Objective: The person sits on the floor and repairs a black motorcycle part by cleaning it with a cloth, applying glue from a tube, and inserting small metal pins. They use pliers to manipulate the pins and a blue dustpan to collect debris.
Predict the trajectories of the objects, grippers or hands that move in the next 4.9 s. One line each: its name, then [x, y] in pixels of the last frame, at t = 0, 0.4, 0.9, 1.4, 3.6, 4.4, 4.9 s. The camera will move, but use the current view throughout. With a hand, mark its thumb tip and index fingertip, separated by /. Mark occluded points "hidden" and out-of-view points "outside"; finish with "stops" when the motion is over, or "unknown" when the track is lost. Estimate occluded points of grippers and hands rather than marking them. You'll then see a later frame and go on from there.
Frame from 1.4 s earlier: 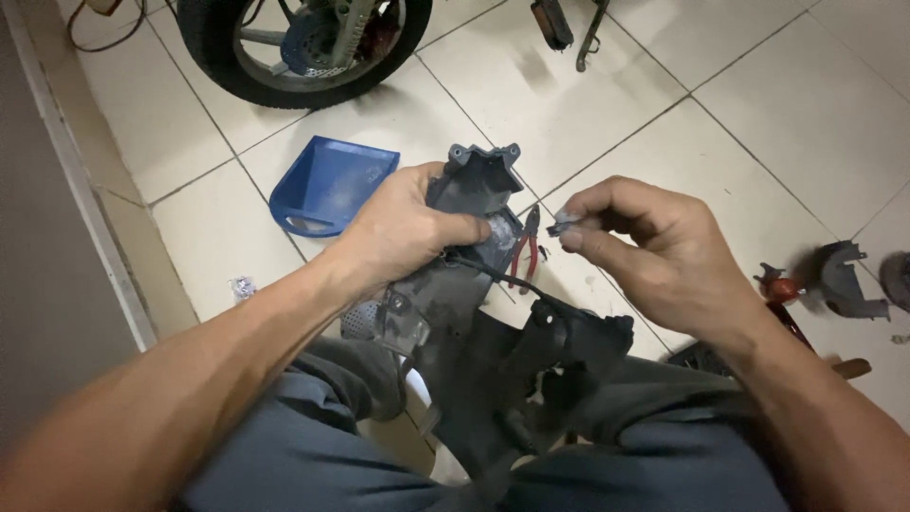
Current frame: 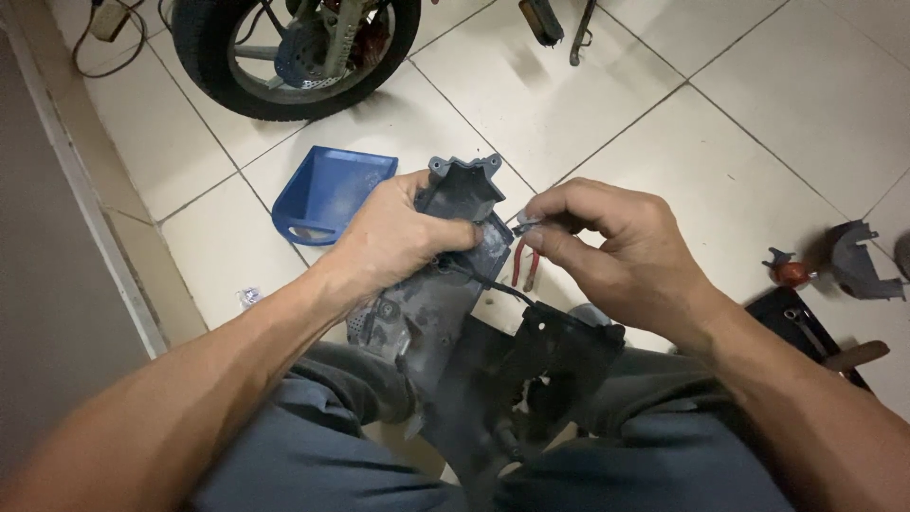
black plastic motorcycle fairing panel: [458, 327] [454, 330] [451, 329] [453, 330] [286, 179] [393, 276] [404, 287]
small dark clip piece: [522, 228] [521, 226] hidden hidden [527, 296] hidden hidden
small white cloth: hidden hidden hidden hidden hidden [399, 207] [414, 223]
left hand: [478, 234]/[474, 216] [495, 232]/[483, 209] [484, 230]/[471, 211] [474, 236]/[469, 223] [249, 149]/[246, 142] [391, 177]/[383, 179] [402, 186]/[404, 174]
right hand: [530, 237]/[522, 226] [530, 237]/[528, 233] [558, 272]/[509, 251] [565, 279]/[508, 251] [516, 332]/[514, 321] [409, 189]/[410, 174] [429, 203]/[424, 197]

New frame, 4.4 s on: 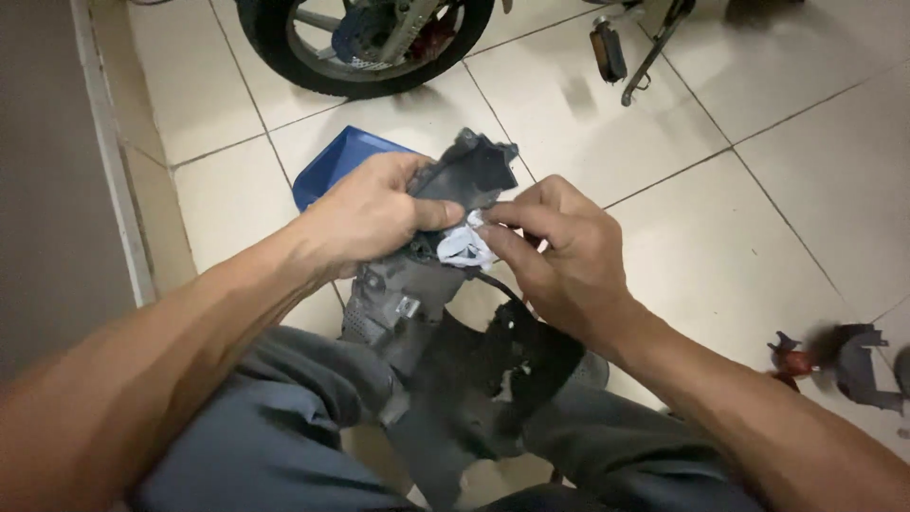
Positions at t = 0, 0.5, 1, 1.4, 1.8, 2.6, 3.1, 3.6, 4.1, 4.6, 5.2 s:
black plastic motorcycle fairing panel: [441, 316] [448, 328] [449, 318] [439, 299] [439, 299] [457, 307] [475, 282] [481, 250] [479, 259] [432, 288] [382, 271]
small white cloth: [465, 245] [470, 266] [471, 276] [578, 206] [557, 223] [499, 241] [529, 208] [653, 174] [637, 180] [533, 326] [501, 372]
left hand: [463, 211]/[455, 212] [473, 223]/[474, 208] [466, 218]/[465, 202] [453, 187]/[459, 169] [457, 182]/[468, 164] [473, 197]/[479, 185] [486, 179]/[490, 160] [467, 131]/[457, 126] [478, 153]/[462, 132] [451, 166]/[426, 147] [396, 176]/[375, 173]
right hand: [481, 230]/[485, 213] [495, 246]/[492, 240] [497, 253]/[496, 249] [592, 201]/[593, 186] [575, 205]/[571, 187] [505, 218]/[510, 202] [541, 187]/[536, 183] [689, 154]/[682, 146] [672, 162]/[669, 144] [588, 258]/[586, 249] [514, 372]/[502, 370]

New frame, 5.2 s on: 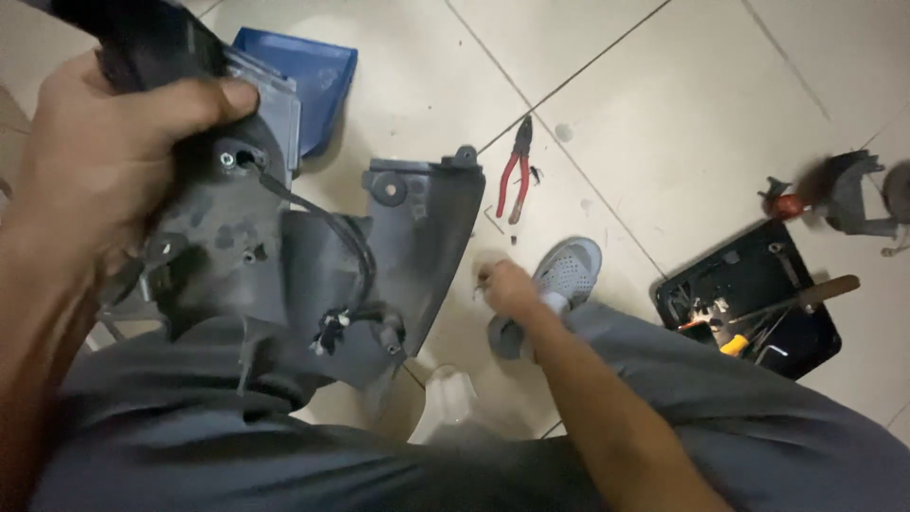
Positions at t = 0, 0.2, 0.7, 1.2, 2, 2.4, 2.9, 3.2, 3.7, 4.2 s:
black plastic motorcycle fairing panel: [277, 235] [270, 232] [270, 224] [303, 236] [361, 261] [388, 279] [397, 284] [396, 285] [399, 287] [404, 284]
small dark clip piece: [513, 239] [513, 239] [515, 241] [502, 223] [435, 133] [407, 137] [406, 138] [411, 140] stops
left hand: [246, 91]/[212, 94] [241, 95]/[215, 87] [247, 104]/[228, 106] [273, 136]/[262, 104] [327, 144]/[328, 113] [368, 164]/[356, 139] [395, 173]/[376, 147] [386, 161]/[373, 146] [387, 150]/[379, 141] [382, 157]/[382, 145]
right hand: [494, 285]/[483, 284] [514, 261]/[514, 261] [505, 242]/[518, 250] [521, 233]/[525, 233] [438, 141]/[428, 116] [428, 159]/[443, 131] [427, 160]/[434, 134] [429, 163]/[434, 133] [423, 158]/[405, 145] [434, 155]/[418, 137]

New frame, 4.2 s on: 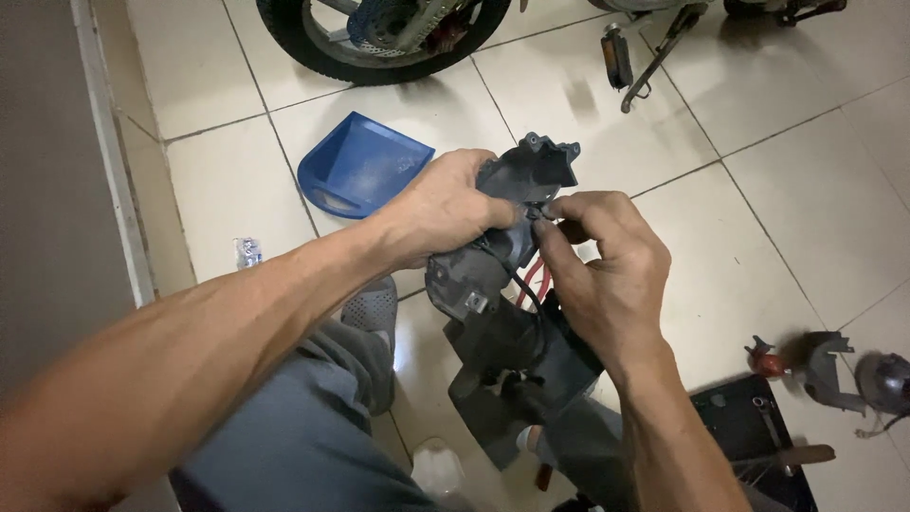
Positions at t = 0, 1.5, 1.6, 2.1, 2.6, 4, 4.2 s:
black plastic motorcycle fairing panel: [500, 306] [501, 304] [499, 304] [492, 296] [486, 295] stops
right hand: [548, 225]/[549, 210] [544, 219]/[551, 213] [541, 221]/[549, 211] [566, 249]/[545, 225] [557, 262]/[531, 219] [555, 271]/[526, 224] [555, 270]/[530, 226]

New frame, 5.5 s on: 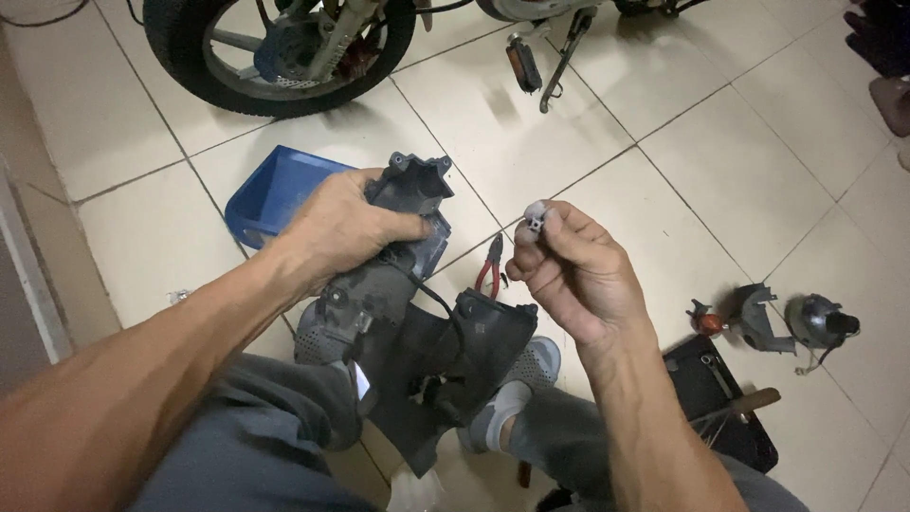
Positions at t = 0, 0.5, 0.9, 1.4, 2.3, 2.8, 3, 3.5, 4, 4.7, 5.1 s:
black plastic motorcycle fairing panel: [409, 310] [410, 311] [418, 312] [424, 314] [426, 319] [424, 320] [423, 321] [420, 321] [420, 322] [417, 315] [383, 293]
small dark clip piece: [535, 223] [513, 224] [469, 230] [451, 227] [454, 231] [448, 234] [448, 233] [453, 236] [460, 241] [461, 233] [402, 211]
left hand: [433, 234]/[417, 219] [430, 231]/[414, 221] [429, 236]/[428, 229] [430, 242]/[426, 234] [423, 246]/[431, 237] [421, 244]/[429, 238] [419, 246]/[426, 240] [443, 246]/[431, 233] [462, 244]/[432, 232] [449, 236]/[424, 207] [401, 208]/[385, 179]
right hand: [547, 219]/[530, 213] [530, 223]/[516, 209] [473, 239]/[480, 213] [461, 235]/[469, 212] [467, 240]/[464, 231] [461, 240]/[455, 229] [460, 240]/[456, 229] [455, 240]/[454, 233] [454, 243]/[460, 236] [449, 235]/[455, 226] [473, 232]/[476, 195]

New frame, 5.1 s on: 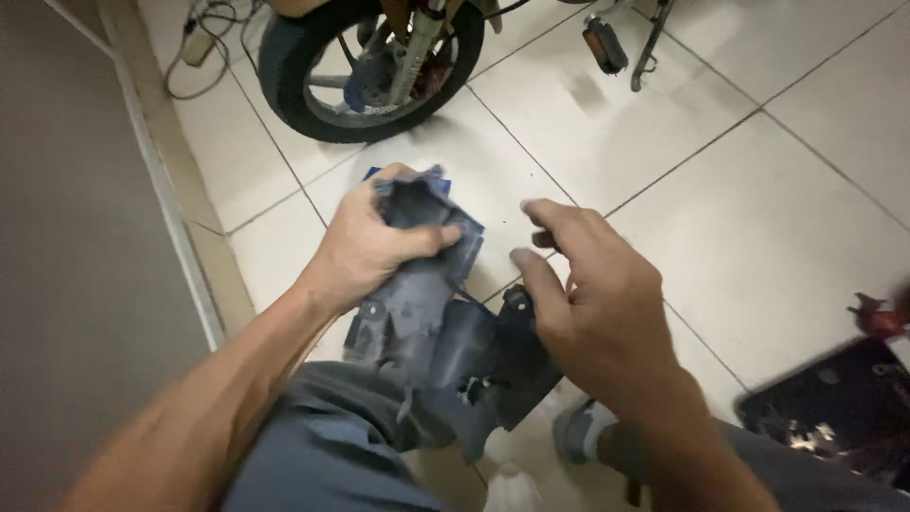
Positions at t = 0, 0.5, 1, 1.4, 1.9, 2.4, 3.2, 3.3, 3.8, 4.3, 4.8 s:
black plastic motorcycle fairing panel: [444, 313] [399, 319] [400, 321] [404, 308] [411, 313] [426, 331] [440, 334] [442, 334] [446, 352] [452, 342] [460, 346]
small dark clip piece: [457, 233] [380, 213] [382, 211] [388, 203] [395, 213] [423, 237] [441, 244] [443, 247] [458, 245] [494, 226] [469, 246]
left hand: [455, 230]/[439, 203] [374, 214]/[362, 196] [378, 213]/[370, 197] [384, 203]/[377, 190] [392, 213]/[393, 194] [415, 238]/[394, 210] [432, 254]/[414, 214] [439, 254]/[420, 212] [438, 246]/[438, 240] [430, 233]/[436, 218] [442, 239]/[447, 225]
right hand: [523, 251]/[525, 212] [474, 301]/[463, 235] [472, 291]/[458, 245] [481, 258]/[469, 220] [495, 288]/[469, 233] [450, 254]/[431, 217] [442, 262]/[438, 241] [451, 264]/[438, 244] [462, 258]/[459, 239] [503, 241]/[501, 211] [476, 263]/[472, 238]

